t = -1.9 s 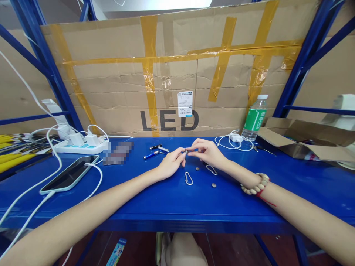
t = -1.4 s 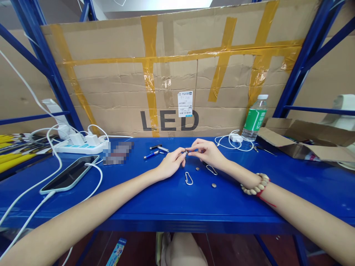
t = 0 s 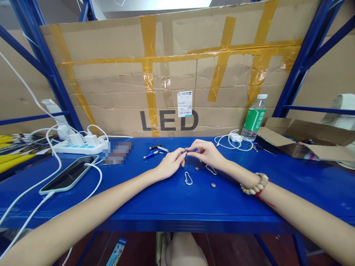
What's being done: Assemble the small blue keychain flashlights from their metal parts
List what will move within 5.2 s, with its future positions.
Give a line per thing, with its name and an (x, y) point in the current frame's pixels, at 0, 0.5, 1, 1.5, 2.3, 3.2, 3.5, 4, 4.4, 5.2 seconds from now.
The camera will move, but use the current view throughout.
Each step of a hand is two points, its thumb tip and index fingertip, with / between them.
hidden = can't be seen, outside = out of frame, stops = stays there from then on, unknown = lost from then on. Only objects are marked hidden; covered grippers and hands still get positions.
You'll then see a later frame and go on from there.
left hand: (186, 153)/(189, 156) (186, 153)/(189, 156) (186, 153)/(188, 157) (186, 153)/(189, 157) (186, 153)/(188, 156) (187, 157)/(187, 164) (187, 158)/(188, 161) (188, 156)/(188, 157) (187, 155)/(192, 155) (186, 153)/(188, 158)
right hand: (187, 154)/(186, 152) (187, 154)/(186, 152) (187, 154)/(186, 152) (187, 154)/(186, 152) (187, 153)/(185, 152) (188, 157)/(189, 157) (187, 158)/(189, 157) (188, 155)/(194, 157) (187, 155)/(195, 157) (191, 152)/(187, 149)

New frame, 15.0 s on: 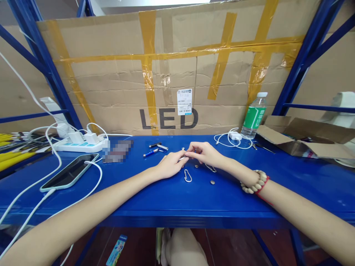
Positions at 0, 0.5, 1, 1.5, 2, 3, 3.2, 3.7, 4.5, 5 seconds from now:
left hand: (187, 158)/(190, 158) (187, 158)/(190, 158) (187, 159)/(190, 158) (187, 160)/(190, 158) (188, 160)/(190, 160) (188, 157)/(189, 160) (188, 157)/(189, 159) (186, 150)/(189, 154) stops
right hand: (185, 154)/(190, 156) (185, 154)/(190, 156) (185, 155)/(190, 156) (185, 155)/(190, 157) (185, 155)/(190, 157) (185, 154)/(189, 155) (185, 153)/(189, 154) (188, 143)/(191, 145) (185, 147)/(187, 148) (186, 147)/(188, 148)

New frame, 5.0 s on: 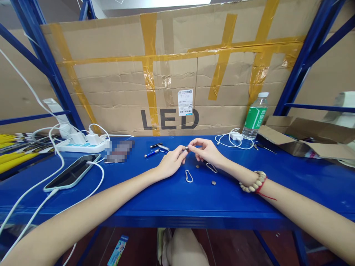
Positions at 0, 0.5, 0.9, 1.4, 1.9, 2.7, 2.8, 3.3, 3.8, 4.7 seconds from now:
left hand: (187, 151)/(187, 155) (188, 151)/(188, 156) (188, 151)/(188, 156) (188, 151)/(188, 155) (188, 152)/(188, 155) (188, 153)/(187, 158) (188, 153)/(188, 158) (189, 155)/(189, 160) (189, 156)/(189, 160) (190, 158)/(189, 163)

